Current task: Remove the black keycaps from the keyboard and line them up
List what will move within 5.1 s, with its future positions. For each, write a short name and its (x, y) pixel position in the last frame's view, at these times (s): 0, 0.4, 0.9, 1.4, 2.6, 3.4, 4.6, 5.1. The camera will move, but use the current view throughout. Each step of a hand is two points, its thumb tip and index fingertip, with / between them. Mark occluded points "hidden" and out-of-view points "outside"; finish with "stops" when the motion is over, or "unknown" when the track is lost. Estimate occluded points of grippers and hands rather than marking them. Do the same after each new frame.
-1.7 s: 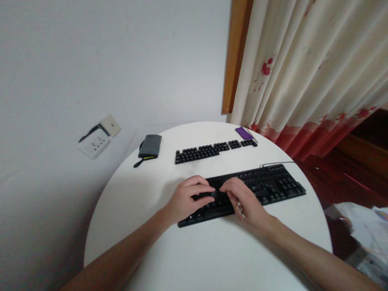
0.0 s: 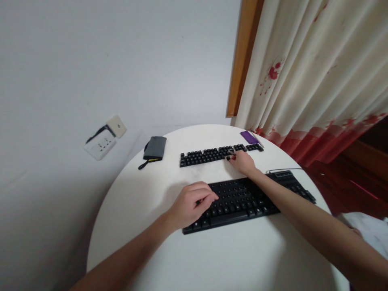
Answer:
wire keycap puller: (234, 153) (232, 152) (235, 149) (285, 176) (277, 189) (273, 187) (272, 186) (232, 190)
wide black keycap: hidden hidden hidden hidden (264, 196) (264, 196) (256, 189) (211, 193)
left hand: (213, 197)/(218, 201) (213, 197)/(218, 202) (214, 197)/(218, 202) (214, 197)/(218, 203) (216, 196)/(218, 204) (217, 196)/(218, 204) (217, 197)/(221, 192) (216, 199)/(217, 190)
right hand: (231, 160)/(233, 161) (230, 159)/(230, 159) (233, 152)/(233, 155) (281, 164)/(278, 178) (272, 178)/(275, 190) (264, 179)/(270, 190) (266, 173)/(268, 187) (224, 181)/(227, 193)

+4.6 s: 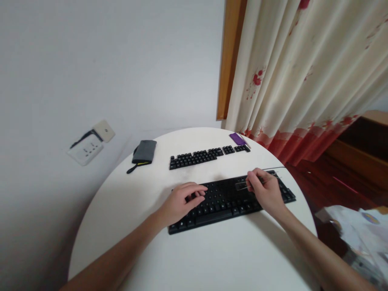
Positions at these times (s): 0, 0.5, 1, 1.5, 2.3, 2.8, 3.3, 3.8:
wire keycap puller: (252, 183) (215, 188) (216, 190) (215, 190) (214, 191) (227, 183) (217, 196) (219, 193)
wide black keycap: (239, 187) (195, 193) (198, 191) (197, 190) (198, 192) (196, 187) (198, 190) (200, 187)
left hand: (203, 197)/(207, 192) (202, 198)/(203, 190) (197, 197)/(203, 180) (199, 194)/(198, 176) (201, 198)/(208, 185) (199, 191)/(202, 185) (202, 199)/(196, 189) (200, 195)/(200, 183)
right hand: (247, 172)/(250, 185) (207, 180)/(211, 192) (211, 181)/(212, 192) (210, 181)/(211, 191) (209, 182)/(210, 191) (238, 164)/(230, 180) (207, 196)/(202, 190) (208, 193)/(206, 190)

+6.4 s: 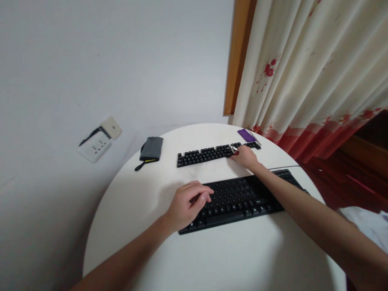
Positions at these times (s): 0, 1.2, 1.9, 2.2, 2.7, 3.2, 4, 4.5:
wire keycap puller: (235, 150) (297, 160) (311, 176) (301, 179) (299, 179) (298, 178) (303, 173) (229, 184)
black keycap: hidden hidden hidden (286, 188) (286, 188) (286, 188) (284, 180) (213, 186)
left hand: (207, 194)/(213, 195) (214, 200)/(219, 186) (214, 196)/(219, 192) (213, 195)/(217, 193) (213, 195)/(218, 195) (213, 196)/(218, 195) (213, 195)/(218, 192) (213, 194)/(210, 183)
right hand: (232, 157)/(235, 157) (316, 148)/(289, 156) (310, 168)/(303, 176) (299, 171)/(297, 179) (298, 168)/(295, 179) (296, 169)/(292, 180) (303, 163)/(296, 174) (222, 178)/(221, 186)

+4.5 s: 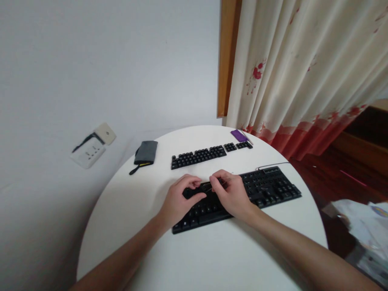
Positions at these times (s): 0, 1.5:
wire keycap puller: (217, 184) (215, 192)
right hand: (210, 179)/(210, 186) (209, 195)/(203, 190)

